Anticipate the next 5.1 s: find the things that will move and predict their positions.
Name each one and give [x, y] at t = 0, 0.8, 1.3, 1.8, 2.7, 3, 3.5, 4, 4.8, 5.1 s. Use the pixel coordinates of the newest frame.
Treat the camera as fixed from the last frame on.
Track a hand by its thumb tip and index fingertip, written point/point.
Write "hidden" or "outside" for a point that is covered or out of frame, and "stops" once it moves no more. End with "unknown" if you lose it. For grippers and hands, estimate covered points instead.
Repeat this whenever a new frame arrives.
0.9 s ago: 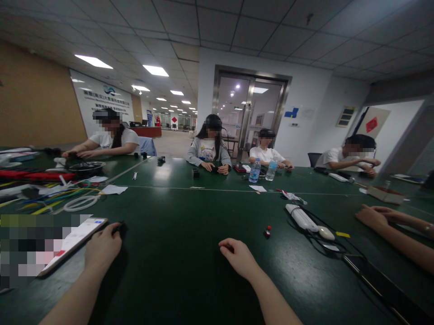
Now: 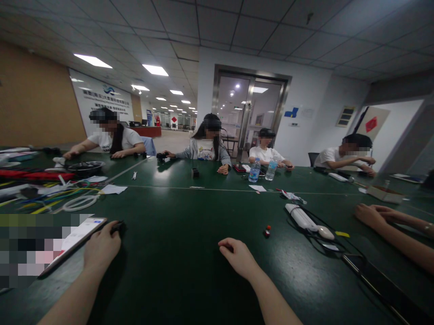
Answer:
small black device: [120, 227] [120, 227] [120, 227] [120, 226] [120, 226] [120, 226] [120, 227] [155, 228] [195, 261] [196, 262]
small dark cap: hidden hidden hidden hidden hidden hidden hidden hidden [219, 234] [239, 226]
right hand: [222, 249]/[218, 245] [222, 249]/[218, 245] [222, 249]/[218, 245] [222, 249]/[218, 245] [222, 249]/[218, 245] [222, 249]/[218, 245] [222, 249]/[217, 245] [221, 249]/[217, 238] [215, 241]/[213, 237] [237, 228]/[238, 223]

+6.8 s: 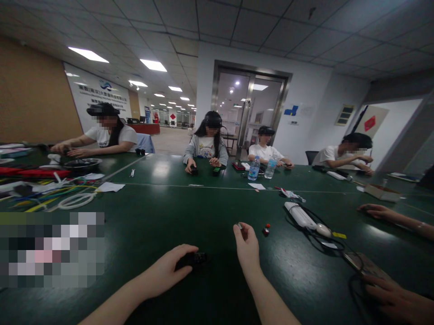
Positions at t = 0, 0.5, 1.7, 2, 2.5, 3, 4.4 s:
small black device: [194, 259] [194, 258] [188, 260] [188, 261] [126, 224] [117, 226] [117, 225]
small dark cap: [239, 226] hidden [199, 259] [199, 260] hidden hidden hidden
left hand: [189, 269]/[199, 251] [190, 268]/[199, 252] [190, 268]/[198, 257] [190, 269]/[202, 260] [124, 226]/[127, 221] [114, 226]/[114, 223] [113, 227]/[115, 222]
right hand: [237, 226]/[238, 224] [238, 226]/[237, 225] [199, 265]/[196, 259] [197, 268]/[195, 260] [221, 245]/[219, 239] [219, 250]/[215, 245] [219, 251]/[215, 245]

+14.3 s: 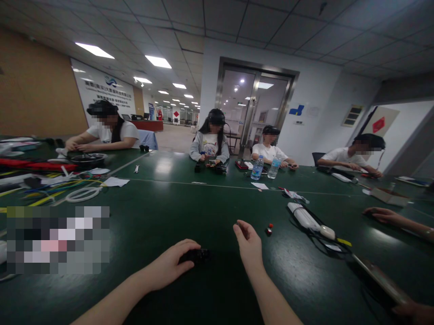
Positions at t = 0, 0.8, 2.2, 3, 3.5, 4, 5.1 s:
small black device: [197, 255] [196, 256] [196, 254] [191, 256] [177, 231] [121, 219] [121, 220]
small dark cap: hidden hidden [220, 235] [202, 255] [223, 240] hidden hidden
left hand: [193, 264]/[203, 251] [193, 264]/[204, 252] [192, 265]/[201, 247] [193, 264]/[201, 253] [170, 240]/[181, 236] [119, 221]/[119, 217] [119, 220]/[117, 218]
right hand: [236, 226]/[238, 221] [240, 224]/[237, 222] [218, 239]/[218, 233] [201, 262]/[199, 257] [217, 246]/[218, 235] [226, 242]/[223, 238] [225, 244]/[221, 240]

